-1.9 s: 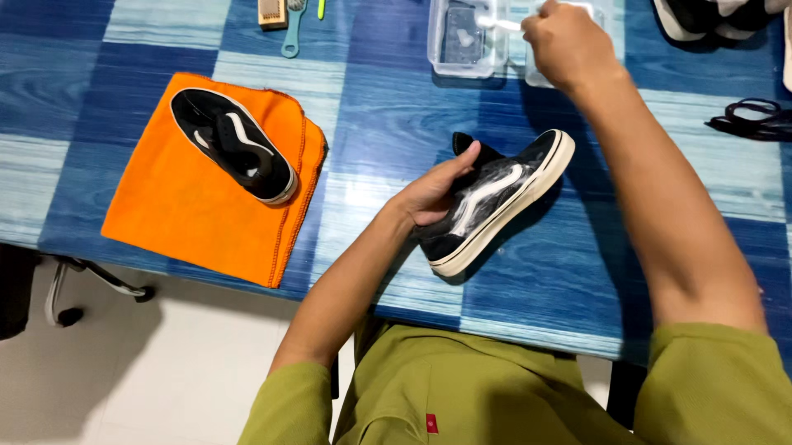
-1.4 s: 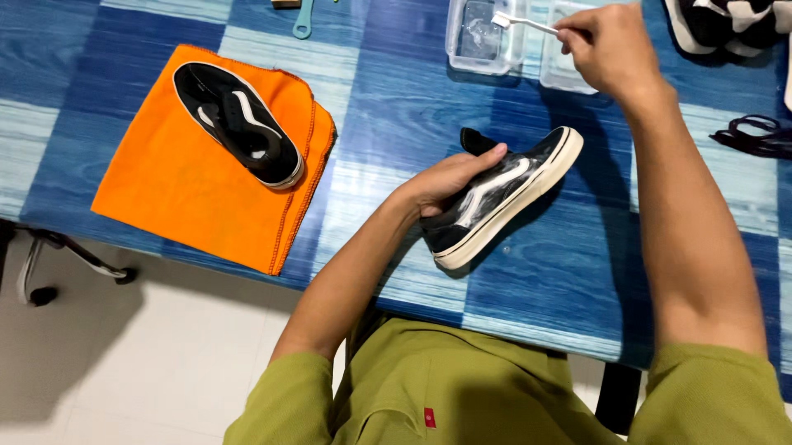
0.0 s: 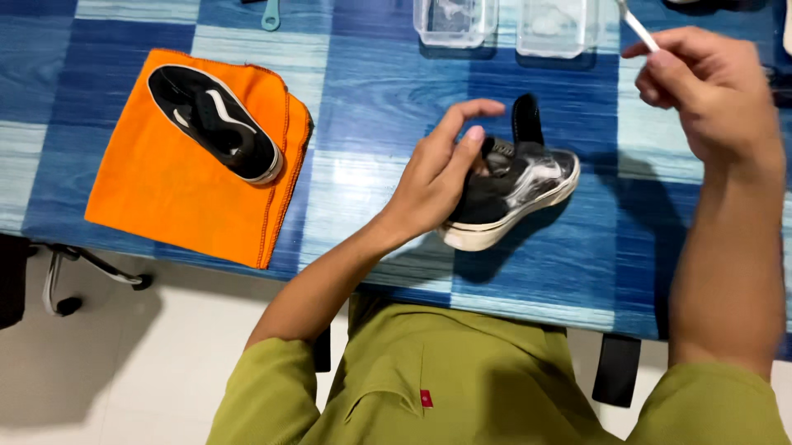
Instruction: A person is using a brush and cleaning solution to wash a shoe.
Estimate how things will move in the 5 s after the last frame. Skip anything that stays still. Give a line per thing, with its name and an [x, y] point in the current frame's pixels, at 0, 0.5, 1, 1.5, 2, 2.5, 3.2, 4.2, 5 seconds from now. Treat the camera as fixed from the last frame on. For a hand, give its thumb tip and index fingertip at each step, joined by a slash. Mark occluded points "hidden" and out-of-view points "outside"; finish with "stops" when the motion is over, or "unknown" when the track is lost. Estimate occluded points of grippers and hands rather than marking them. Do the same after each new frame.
black sneaker with white stripe: [510, 188] [498, 175] [488, 176] [492, 188] [490, 184] [494, 188] [498, 184] stops
white toothbrush: [643, 35] [576, 137] [527, 207] [528, 212] [514, 211] [533, 208] [512, 220] [534, 205] [519, 204]
left hand: [475, 129]/[496, 112] [453, 120]/[474, 83] [408, 145]/[424, 113] [451, 159]/[472, 124] [442, 151]/[459, 120] [450, 158]/[466, 128] [453, 158]/[471, 128] [455, 167]/[473, 142] [435, 157]/[457, 129]
right hand: [646, 52]/[628, 55] [588, 158]/[566, 141] [540, 219]/[522, 201] [556, 200]/[533, 197] [538, 202]/[512, 208] [525, 210]/[525, 199] [507, 224]/[525, 222] [527, 201]/[549, 203] [515, 204]/[532, 207]

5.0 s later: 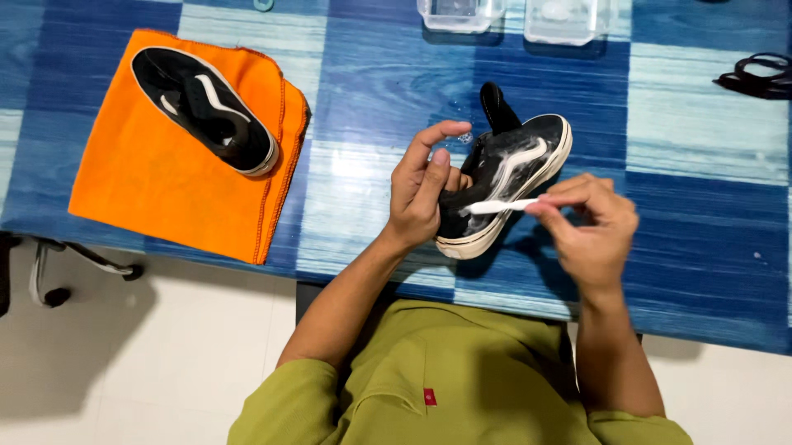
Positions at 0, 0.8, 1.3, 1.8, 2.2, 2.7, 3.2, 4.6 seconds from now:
black sneaker with white stripe: [507, 179] [505, 188] [504, 206] [499, 206] [499, 203] [504, 205] [499, 206] [490, 212]
white toothbrush: [527, 204] [530, 217] [541, 228] [531, 233] [546, 215] [551, 218] [507, 238] [516, 227]
left hand: [441, 155]/[465, 125] [455, 162]/[474, 125] [403, 182]/[479, 108] [402, 168]/[479, 105] [465, 163]/[482, 114] [493, 196]/[490, 133] [480, 178]/[486, 124] [494, 169]/[498, 125]
right hand: [523, 204]/[541, 207] [528, 211]/[549, 215] [546, 223]/[567, 227] [539, 219]/[554, 221] [540, 212]/[562, 212] [541, 231]/[558, 228] [508, 240]/[524, 239] [511, 229]/[533, 229]

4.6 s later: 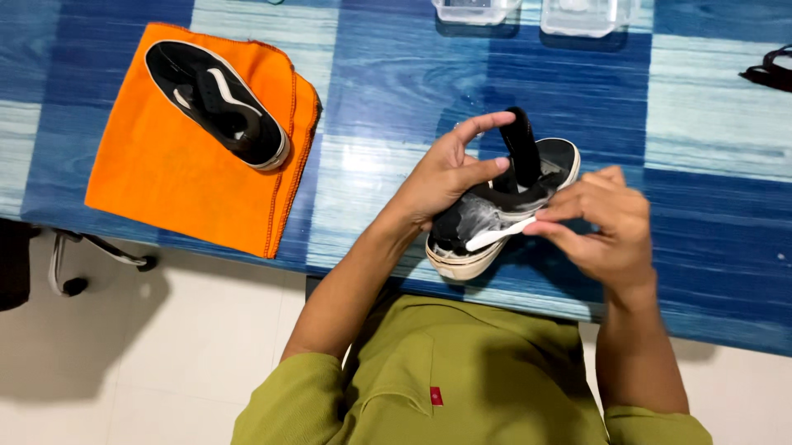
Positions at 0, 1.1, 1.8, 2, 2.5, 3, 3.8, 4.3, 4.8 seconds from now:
black sneaker with white stripe: [501, 208] [502, 196] [500, 188] [501, 190] [506, 204] [517, 214] [524, 231] stops
white toothbrush: [528, 224] hidden [598, 52] [575, 164] [541, 211] [551, 232] [559, 251] [570, 233] [578, 218]
left hand: [506, 163]/[511, 118] [486, 157]/[494, 117] [493, 136]/[500, 100] [500, 137]/[510, 101] [521, 154]/[530, 111] [544, 170]/[553, 122] [552, 176]/[575, 147] [557, 176]/[576, 152] [545, 174]/[565, 152]

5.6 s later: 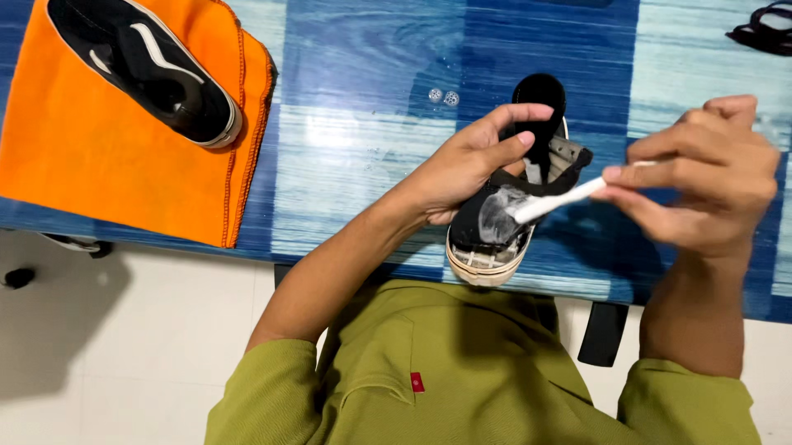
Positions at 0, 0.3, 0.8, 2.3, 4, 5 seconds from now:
black sneaker with white stripe: [512, 205] [508, 199] [512, 198] [574, 157] [575, 135] [486, 86]
white toothbrush: [584, 190] [589, 190] [566, 213] [754, 155] hidden [656, 16]
left hand: [531, 139]/[551, 117] [526, 135]/[546, 113] [529, 126]/[546, 105] [545, 210]/[561, 184] [528, 187]/[503, 213] [444, 210]/[506, 98]
right hand: [585, 193]/[604, 191] [595, 187]/[611, 188] [567, 217]/[592, 208] [623, 198]/[664, 114] outside [704, 27]/[709, 7]

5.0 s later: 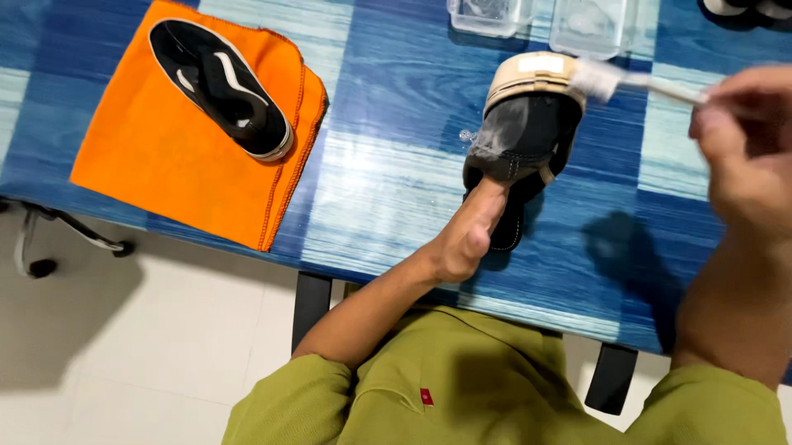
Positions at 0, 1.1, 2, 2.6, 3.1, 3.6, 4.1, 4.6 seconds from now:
black sneaker with white stripe: [525, 130] [552, 105] [545, 119] [551, 140] [551, 148] [564, 164] [552, 164] [538, 157]
white toothbrush: [668, 89] [638, 149] [627, 153] [633, 173] [628, 196] [666, 211] [616, 243] [611, 211]
left hand: [482, 228]/[538, 142] [545, 168]/[531, 189] [528, 180]/[525, 194] [529, 206]/[538, 195] [526, 215]/[523, 220] [537, 228]/[524, 237] [520, 226]/[519, 236] [509, 217]/[499, 235]
right hand: [710, 101]/[714, 86] [684, 161]/[645, 155] [666, 162]/[642, 168] [684, 178]/[662, 180] [670, 212]/[651, 198] [706, 238]/[689, 208] [667, 274]/[644, 245] [634, 225]/[623, 219]

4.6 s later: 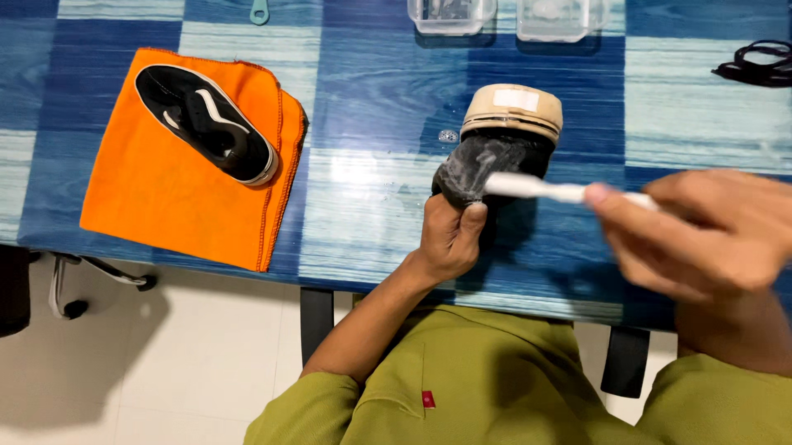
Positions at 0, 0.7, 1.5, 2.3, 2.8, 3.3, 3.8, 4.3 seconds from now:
black sneaker with white stripe: [500, 148] [483, 142] [478, 112] [491, 121] [481, 122] [483, 122] [441, 118] [435, 145]
white toothbrush: [572, 193] [545, 173] [532, 136] [545, 138] [527, 146] [505, 149] [584, 24] outside
left hand: [477, 211]/[476, 229] [455, 195]/[467, 243] [446, 157]/[467, 132] [439, 158]/[467, 136] [431, 163]/[459, 147] [427, 161]/[460, 149] [443, 165]/[407, 117] [451, 156]/[427, 134]
right hand: [597, 204]/[582, 200] [584, 165]/[570, 177] [552, 131]/[548, 137] [574, 121]/[565, 137] [556, 131]/[549, 143] [527, 140]/[524, 142] [580, 22]/outside [508, 8]/[506, 11]

